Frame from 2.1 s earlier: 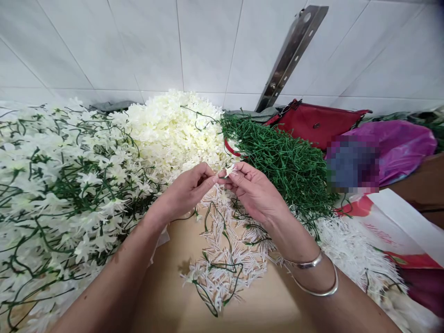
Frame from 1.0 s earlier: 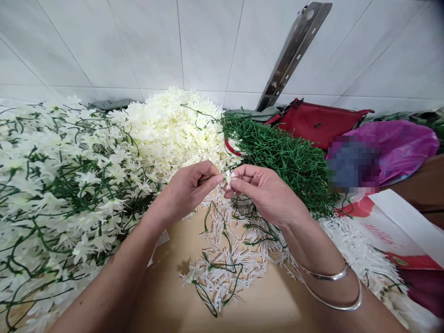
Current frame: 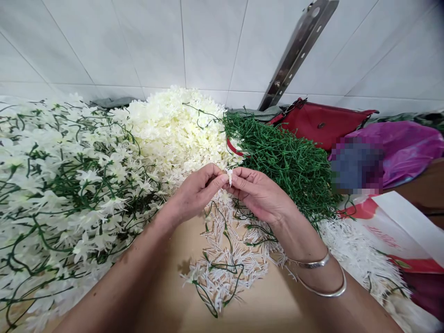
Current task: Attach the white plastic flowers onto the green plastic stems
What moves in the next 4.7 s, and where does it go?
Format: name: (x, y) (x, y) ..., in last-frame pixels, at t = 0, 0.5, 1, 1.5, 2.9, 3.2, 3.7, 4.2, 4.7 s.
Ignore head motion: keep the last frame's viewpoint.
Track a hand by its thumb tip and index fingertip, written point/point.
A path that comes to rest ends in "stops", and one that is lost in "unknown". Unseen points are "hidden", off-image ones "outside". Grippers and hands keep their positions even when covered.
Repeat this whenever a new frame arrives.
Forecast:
white plastic flower: (230, 176) (231, 177) (239, 191) (224, 180) (222, 183) (229, 192) (224, 195) (228, 199) (222, 209)
left hand: (228, 177)/(222, 187) (227, 179)/(220, 193) (205, 152)/(211, 173) (224, 171)/(231, 178) (225, 184)/(230, 182) (231, 193)/(234, 192) (227, 201)/(229, 196) (227, 200)/(224, 200) (225, 219)/(222, 211)
right hand: (228, 177)/(231, 181) (228, 178)/(231, 181) (238, 166)/(232, 172) (224, 189)/(230, 194) (288, 175)/(283, 174) (280, 175)/(276, 172) (321, 171)/(314, 176) (278, 189)/(273, 187) (226, 219)/(224, 210)

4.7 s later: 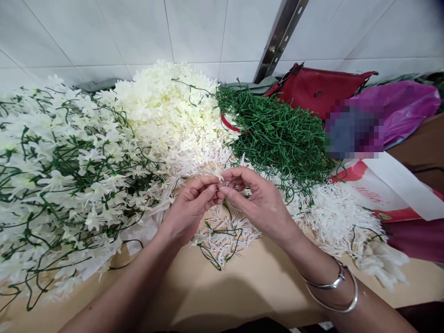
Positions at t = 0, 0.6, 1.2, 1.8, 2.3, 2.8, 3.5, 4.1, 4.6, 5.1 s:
white plastic flower: (220, 179) (216, 187) (221, 191) (234, 180) (238, 178) (245, 169) (256, 171) (242, 179) (225, 178) (233, 177)
green plastic stem: hidden hidden hidden hidden hidden (220, 172) (210, 163) (217, 180) (207, 181) (208, 177)
left hand: (223, 187)/(220, 183) (224, 186)/(221, 188) (221, 195)/(217, 186) (222, 154)/(219, 147) (220, 122)/(224, 114) (224, 176)/(221, 170) (208, 163)/(219, 161) (226, 181)/(225, 184) (219, 180)/(209, 182) (218, 180)/(212, 173)
right hand: (224, 188)/(222, 180) (230, 190)/(215, 190) (227, 189)/(225, 195) (238, 180)/(231, 179) (242, 178)/(235, 174) (245, 173)/(243, 168) (258, 166)/(259, 166) (244, 178)/(243, 174) (233, 181)/(222, 181) (236, 179)/(235, 175)

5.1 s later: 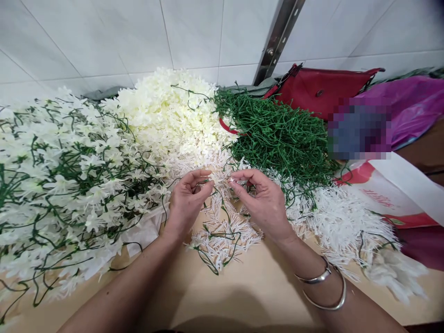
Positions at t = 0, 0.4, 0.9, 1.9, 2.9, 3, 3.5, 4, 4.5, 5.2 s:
white plastic flower: (230, 180) (222, 184) (225, 186) (240, 179) (233, 186) (234, 186) (236, 187) (236, 187) (235, 189) (232, 190)
green plastic stem: (205, 180) (210, 180) (214, 188) (223, 182) (227, 189) stops
left hand: (215, 183)/(209, 176) (218, 183)/(214, 181) (223, 188)/(225, 186) (220, 184)/(224, 184) (226, 192)/(227, 202) (226, 191)/(224, 204) (225, 187)/(226, 205) (224, 186)/(224, 205) (224, 186)/(224, 205) (225, 190)/(223, 207)
right hand: (233, 182)/(231, 178) (230, 186)/(226, 185) (230, 187)/(227, 188) (238, 178)/(239, 176) (231, 185)/(231, 186) (231, 184)/(232, 186) (234, 186)/(234, 185) (236, 186)/(235, 186) (234, 187)/(233, 187) (229, 189)/(232, 190)

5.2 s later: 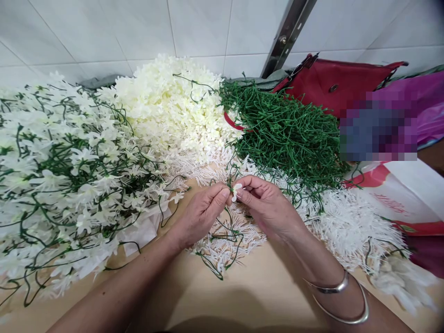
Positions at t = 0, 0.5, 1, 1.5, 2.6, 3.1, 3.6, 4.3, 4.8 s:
white plastic flower: (236, 191) (233, 191) (235, 191) (233, 192) hidden hidden hidden (210, 165) (207, 164)
green plastic stem: (230, 189) (228, 186) (230, 187) (229, 189) (199, 182) (191, 170) (195, 170) (204, 175) (201, 173)
left hand: (227, 191)/(225, 208) (229, 193)/(224, 211) (228, 188)/(223, 209) (232, 193)/(224, 211) (217, 181)/(204, 195) (202, 167)/(211, 167) (212, 178)/(213, 159) (217, 179)/(224, 175) (222, 181)/(216, 179)
right hand: (233, 191)/(235, 191) (232, 193)/(235, 194) (237, 190)/(234, 189) (231, 190)/(236, 194) (235, 194)/(234, 201) (235, 187)/(228, 188) (251, 177)/(246, 181) (251, 178)/(248, 184) (247, 176)/(250, 172)

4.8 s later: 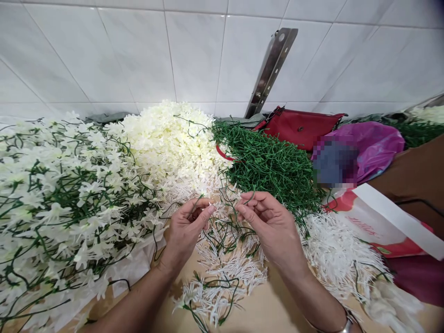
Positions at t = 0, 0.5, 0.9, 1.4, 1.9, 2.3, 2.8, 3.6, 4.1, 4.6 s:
white plastic flower: (203, 191) (201, 190) (201, 191) (200, 191) (200, 190) (213, 196) stops
green plastic stem: (198, 201) (195, 201) (195, 200) (195, 201) (192, 199) (208, 203) (207, 202) (204, 204) stops
white plastic flower: hidden hidden hidden (243, 195) (229, 200) (226, 204) (222, 205) (220, 210) (223, 208) (219, 210)
left hand: (216, 208)/(211, 206) (211, 202)/(211, 202) (208, 202)/(210, 199) (214, 206)/(211, 203) (214, 204)/(211, 205) (223, 214)/(225, 210) (218, 210)/(223, 206) (219, 211)/(213, 212) (221, 211)/(217, 210) (215, 211)/(213, 214)
right hand: (239, 204)/(241, 200) (228, 216)/(226, 212) (234, 212)/(237, 218) (248, 198)/(243, 199) (233, 201)/(232, 204) (228, 207)/(225, 208) (221, 208)/(217, 212) (223, 212)/(215, 210) (223, 207)/(226, 209) (221, 211)/(222, 216)

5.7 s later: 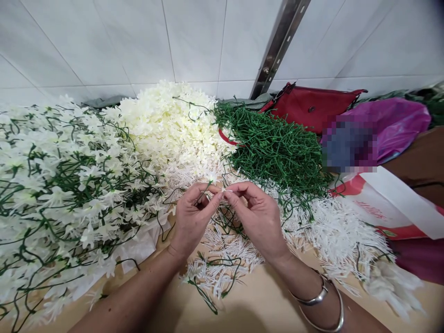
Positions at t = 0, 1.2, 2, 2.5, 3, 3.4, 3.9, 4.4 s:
left hand: (222, 195)/(218, 195) (218, 190)/(214, 197) (216, 189)/(213, 197) (218, 185)/(216, 198) (216, 186)/(226, 191) (219, 184)/(227, 186) (228, 196)/(226, 195) (227, 197)/(222, 201)
right hand: (226, 192)/(226, 194) (225, 197)/(220, 199) (228, 195)/(222, 189) (220, 199)/(211, 188) (223, 195)/(218, 184) (234, 192)/(224, 188) (231, 195)/(228, 197) (229, 194)/(234, 191)

